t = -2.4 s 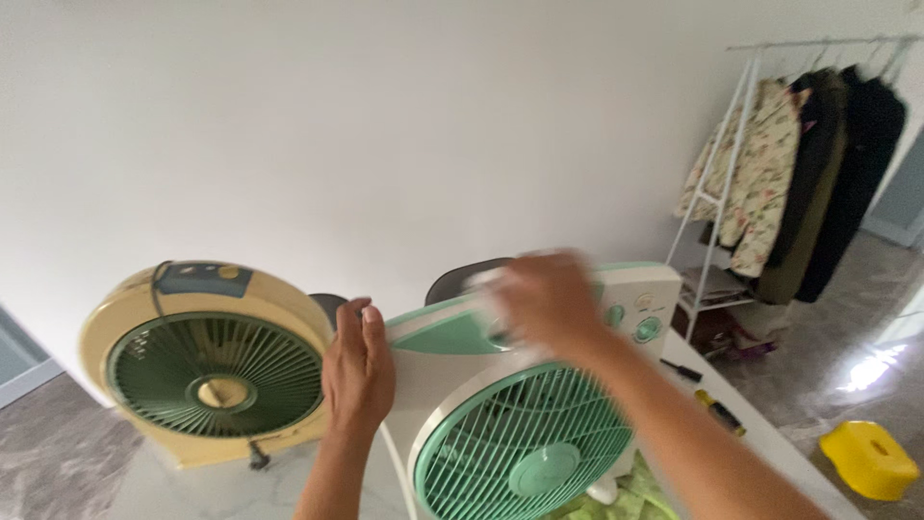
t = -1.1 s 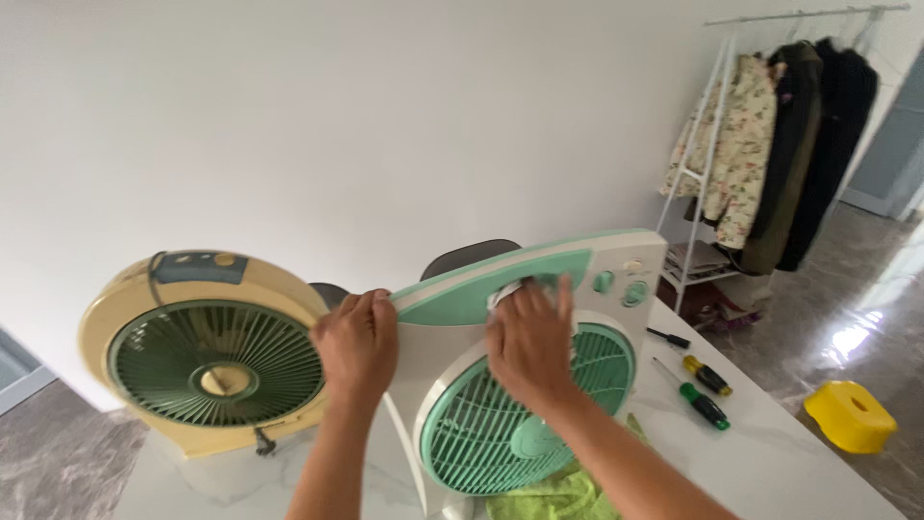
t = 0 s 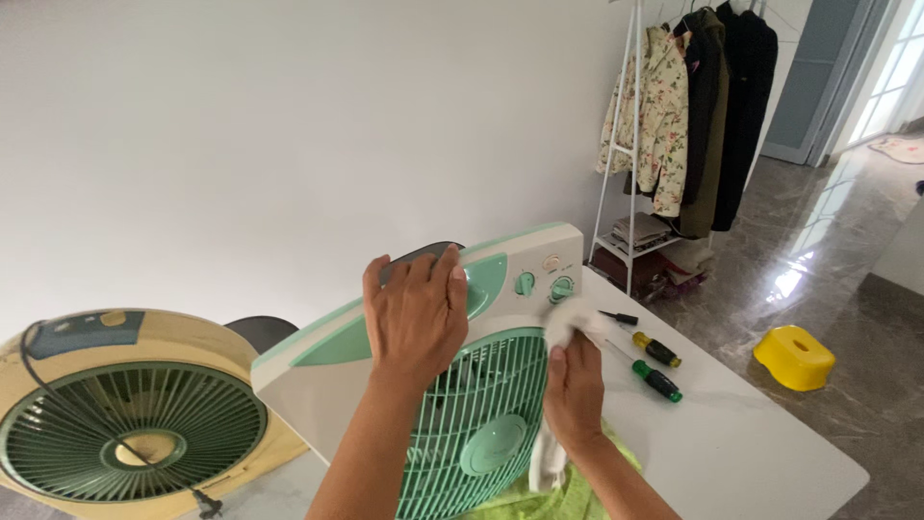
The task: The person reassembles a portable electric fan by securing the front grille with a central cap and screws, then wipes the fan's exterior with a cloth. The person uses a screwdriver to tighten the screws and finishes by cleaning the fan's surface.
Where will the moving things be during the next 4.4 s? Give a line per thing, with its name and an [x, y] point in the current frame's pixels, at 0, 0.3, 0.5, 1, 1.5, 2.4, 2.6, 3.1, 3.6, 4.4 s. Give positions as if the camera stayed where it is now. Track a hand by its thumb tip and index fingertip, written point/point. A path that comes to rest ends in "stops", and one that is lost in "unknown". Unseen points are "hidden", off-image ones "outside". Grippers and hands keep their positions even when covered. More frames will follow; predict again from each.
white and mint green box fan: [448, 378] [443, 375] [448, 382] [449, 381] [454, 384] [446, 399] [448, 416] [434, 418] [435, 408] [435, 398]
white wiping cloth: [556, 368] [546, 345] [573, 346] [535, 332] [551, 249] [506, 359] [490, 342] [383, 334] [375, 384] [358, 415]
left hand: [451, 271]/[452, 252] [452, 266]/[452, 250] [451, 275]/[453, 254] [454, 274]/[455, 255] [456, 271]/[457, 258] [414, 288]/[407, 255] [243, 344]/[289, 329] [183, 372]/[285, 333] [174, 380]/[280, 333] [263, 370]/[276, 335]
right hand: [551, 343]/[546, 332] [455, 381]/[454, 360] [531, 352]/[530, 342] [446, 359]/[463, 312] [498, 260]/[524, 240] [460, 388]/[458, 357] [436, 382]/[433, 354] [339, 399]/[355, 350] [339, 461]/[364, 424] [341, 481]/[338, 449]

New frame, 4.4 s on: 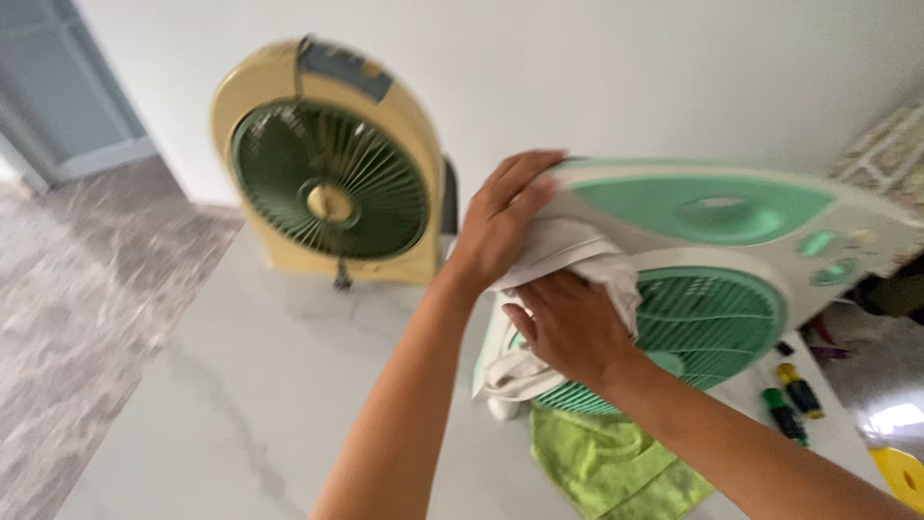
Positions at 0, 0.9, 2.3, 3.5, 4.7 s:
white and mint green box fan: [671, 296] [625, 292] [639, 292] [647, 296] [648, 283]
white wiping cloth: [556, 274] [743, 396] [563, 431] [670, 412] [677, 405]
left hand: [548, 180]/[562, 157] [668, 316]/[681, 258] [628, 321]/[668, 273] [639, 333]/[668, 285] [642, 341]/[666, 287]
right hand: [516, 318]/[521, 292] [698, 385]/[661, 400] [625, 410]/[616, 409] [616, 398]/[615, 383] [629, 382]/[631, 369]

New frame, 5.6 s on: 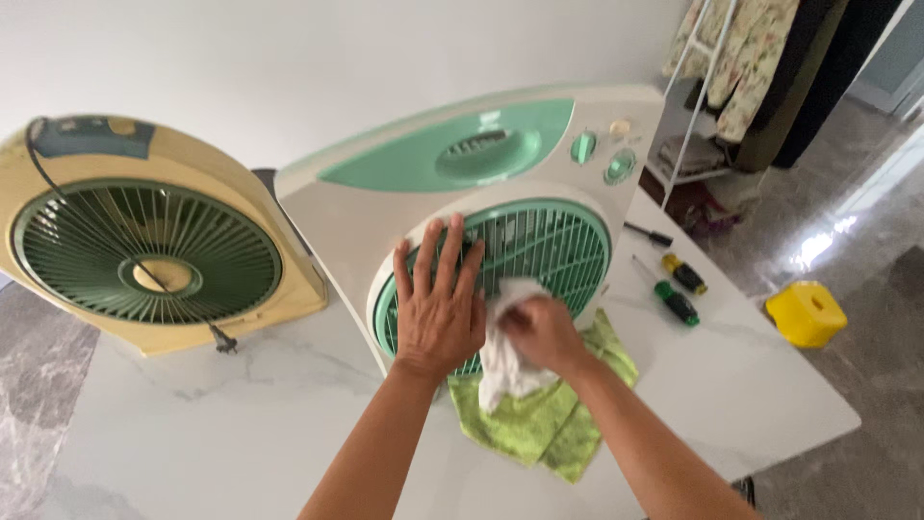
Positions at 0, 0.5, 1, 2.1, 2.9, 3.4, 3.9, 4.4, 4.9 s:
white and mint green box fan: [479, 246] [499, 245] [480, 247] [468, 229] [101, 419] [45, 463] [17, 439] stops
white wiping cloth: [508, 350] [568, 360] [577, 362] [539, 358] hidden hidden hidden hidden hidden
yellow fan with dark green grille: [152, 246] [152, 246] [152, 246] [152, 246] [152, 246] [152, 246] [152, 246] [227, 225] [237, 232]
left hand: [476, 294]/[476, 243] [483, 290]/[479, 244] [551, 372]/[549, 339] [300, 288]/[308, 278] outside outside [288, 338]/[254, 316] [323, 319]/[299, 291] [272, 344]/[246, 314]
right hand: [504, 325]/[502, 322] [619, 317]/[621, 306] [608, 384]/[598, 370] [594, 145]/[578, 147] [301, 234]/[276, 236] [244, 254]/[220, 255] [283, 205]/[305, 146] [284, 211]/[297, 155] [330, 208]/[334, 152]

